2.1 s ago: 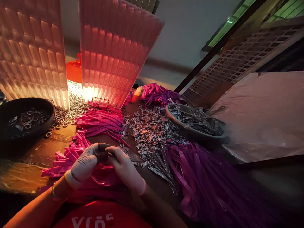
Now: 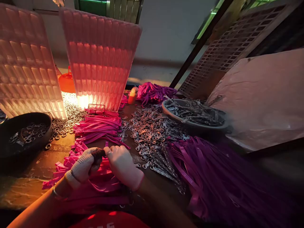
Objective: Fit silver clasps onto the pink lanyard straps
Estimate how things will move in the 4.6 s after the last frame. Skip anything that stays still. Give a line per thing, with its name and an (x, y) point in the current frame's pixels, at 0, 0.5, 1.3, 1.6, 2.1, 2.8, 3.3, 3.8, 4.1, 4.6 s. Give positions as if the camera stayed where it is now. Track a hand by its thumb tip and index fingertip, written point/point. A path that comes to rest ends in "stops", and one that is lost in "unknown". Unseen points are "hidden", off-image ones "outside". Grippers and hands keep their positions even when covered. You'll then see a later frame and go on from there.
pink lanyard strap: (97, 177) (95, 180) (100, 158) hidden hidden hidden hidden hidden hidden hidden
pink lanyard strap: hidden hidden hidden hidden hidden hidden hidden (99, 132) (103, 134) (97, 176)
silver clasp: (105, 153) (104, 157) (119, 154) hidden hidden hidden hidden hidden hidden hidden
silver clasp: hidden hidden hidden (133, 133) (116, 149) (101, 161) (106, 153) (126, 141) (124, 141) (106, 153)
left hand: (103, 153)/(100, 159) (103, 162)/(106, 164) (95, 155)/(95, 150) (98, 150)/(100, 144) (96, 156)/(95, 144) (99, 164)/(99, 152) (106, 153)/(106, 147) (114, 132)/(116, 132) (112, 134)/(112, 137) (104, 158)/(105, 161)
right hand: (110, 154)/(107, 152) (108, 162)/(105, 152) (117, 160)/(121, 160) (134, 134)/(134, 133) (118, 147)/(116, 145) (104, 165)/(100, 161) (108, 156)/(109, 159) (128, 141)/(124, 143) (124, 142)/(121, 140) (109, 155)/(107, 153)

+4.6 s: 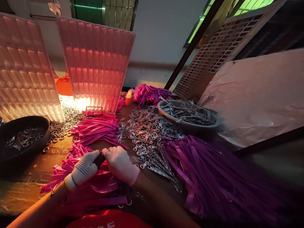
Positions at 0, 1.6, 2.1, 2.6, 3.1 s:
left hand: (102, 160)/(103, 163) (92, 187)/(100, 167) unknown
right hand: (107, 156)/(105, 155) (121, 140)/(118, 140) (140, 158)/(141, 158) (125, 156)/(118, 154) (126, 153)/(122, 151)

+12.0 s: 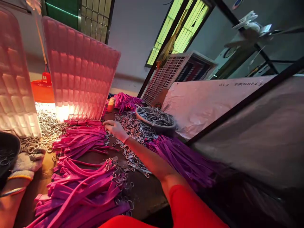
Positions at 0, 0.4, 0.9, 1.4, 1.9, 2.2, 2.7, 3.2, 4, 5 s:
pink lanyard strap: hidden hidden hidden hidden hidden hidden hidden hidden (92, 149) (95, 144)
silver clasp: hidden hidden (111, 132) (88, 165) (90, 170) (81, 172) (87, 162) (90, 166) (106, 142) (109, 142)
handful of silver clasp rings: hidden hidden hidden hidden (68, 181) (80, 183) (81, 178) (85, 178) (93, 155) (99, 142)
right hand: (105, 127)/(101, 127) (112, 134)/(112, 133) (110, 133)/(111, 133) (89, 168)/(88, 172) (91, 172)/(88, 174) (83, 168)/(74, 167) (88, 160)/(84, 156) (96, 166)/(90, 164) (105, 141)/(103, 146) (111, 144)/(107, 142)

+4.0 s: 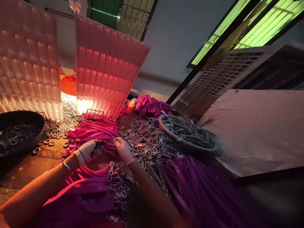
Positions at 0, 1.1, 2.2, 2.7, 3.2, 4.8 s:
pink lanyard strap: (97, 144) (102, 140) (89, 179) hidden hidden hidden
silver clasp: (114, 141) (117, 143) (98, 165) hidden hidden hidden
handful of silver clasp rings: (97, 150) (106, 139) (91, 166) hidden hidden hidden
left hand: (104, 145)/(104, 145) (114, 140)/(111, 141) (95, 169)/(96, 172) unknown
right hand: (113, 140)/(110, 144) (117, 144)/(114, 142) (99, 167)/(102, 165) (117, 149)/(115, 148) (118, 150)/(117, 149) (122, 152)/(118, 147)

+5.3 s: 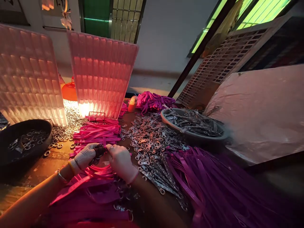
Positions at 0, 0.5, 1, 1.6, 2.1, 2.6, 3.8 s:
pink lanyard strap: (93, 168) (92, 174) (78, 176) (76, 193) (77, 173) hidden hidden
handful of silver clasp rings: (98, 151) (94, 162) (89, 168) (80, 177) (89, 170) (96, 164) (81, 166)
silver clasp: (105, 149) (101, 159) (85, 157) (89, 170) (94, 167) hidden hidden
silver clasp: hidden hidden hidden hidden hidden (123, 137) (105, 159)
left hand: (105, 148)/(102, 154) (97, 164)/(98, 167) (81, 162)/(79, 169) (85, 175)/(88, 180) (67, 162)/(70, 159) (96, 148)/(105, 151) (84, 159)/(82, 158)
right hand: (109, 152)/(107, 149) (103, 163)/(102, 156) (82, 163)/(87, 157) (90, 172)/(94, 168) (88, 174)/(96, 169) (124, 139)/(122, 137) (108, 162)/(106, 160)

